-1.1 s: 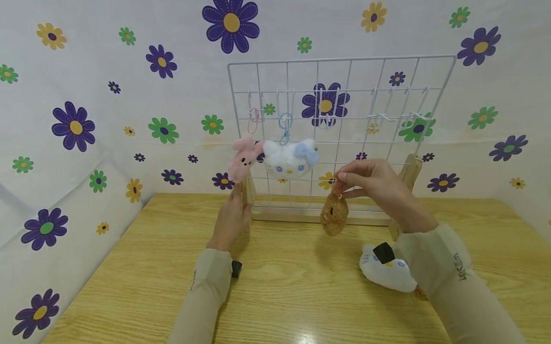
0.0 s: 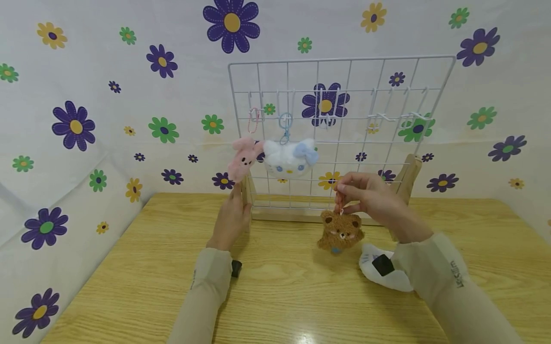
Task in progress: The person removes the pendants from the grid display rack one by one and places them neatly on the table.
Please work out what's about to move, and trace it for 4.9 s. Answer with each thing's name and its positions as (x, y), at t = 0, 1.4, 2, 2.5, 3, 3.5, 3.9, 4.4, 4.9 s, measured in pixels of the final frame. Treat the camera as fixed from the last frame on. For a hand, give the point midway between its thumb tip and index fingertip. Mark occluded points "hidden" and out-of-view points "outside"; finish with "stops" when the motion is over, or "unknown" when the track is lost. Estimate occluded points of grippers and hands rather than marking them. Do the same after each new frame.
brown plush bear pendant: (340, 232) (343, 260) (339, 262) (340, 261) (335, 264) (331, 265) stops
right hand: (335, 189) (330, 215) (327, 219) (329, 224) (324, 226) (332, 189) (329, 175) (328, 163) (322, 150)

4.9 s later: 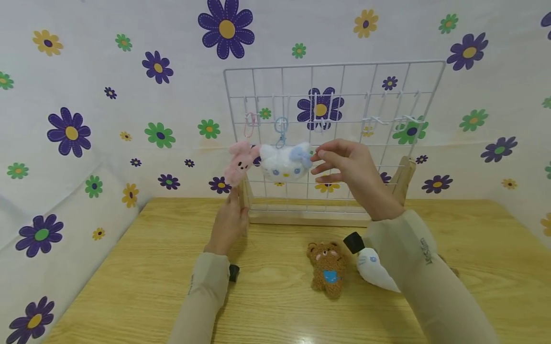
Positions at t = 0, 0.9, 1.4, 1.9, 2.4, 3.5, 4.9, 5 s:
white Hello Kitty plush pendant: (286, 162) (286, 162) (286, 162) (284, 163) (281, 165) (283, 186) (301, 197) (303, 197)
right hand: (317, 153) (298, 138) (292, 131) (286, 127) (287, 130) (291, 145) (308, 163) (309, 163)

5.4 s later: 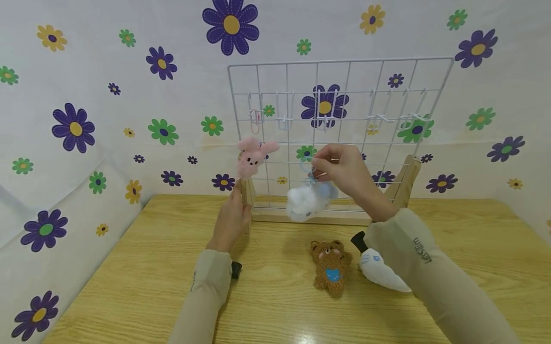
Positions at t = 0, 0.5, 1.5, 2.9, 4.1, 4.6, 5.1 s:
white Hello Kitty plush pendant: (311, 201) (313, 208) (308, 235) (294, 276) (293, 260) stops
right hand: (313, 163) (315, 174) (310, 196) (294, 232) (306, 193) (299, 169) (289, 153)

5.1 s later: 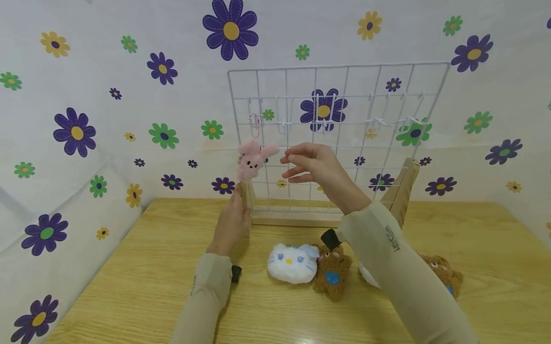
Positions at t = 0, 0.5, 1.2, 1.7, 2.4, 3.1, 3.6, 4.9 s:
pink plush bunny pendant: (251, 161) (251, 161) (251, 161) (251, 161) (256, 171) (250, 171) (257, 195) (275, 225)
right hand: (288, 156) (281, 144) (272, 135) (266, 131) (259, 130) (253, 128) (256, 156) (273, 178)

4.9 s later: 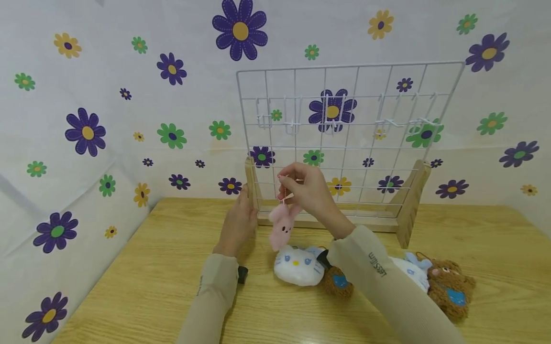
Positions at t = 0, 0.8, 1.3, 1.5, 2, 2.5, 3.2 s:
pink plush bunny pendant: (282, 226) (275, 235) (273, 239) (272, 241) (268, 250) (264, 262) (261, 267)
right hand: (281, 178) (276, 190) (275, 192) (272, 193) (263, 201) (257, 216) (260, 233)

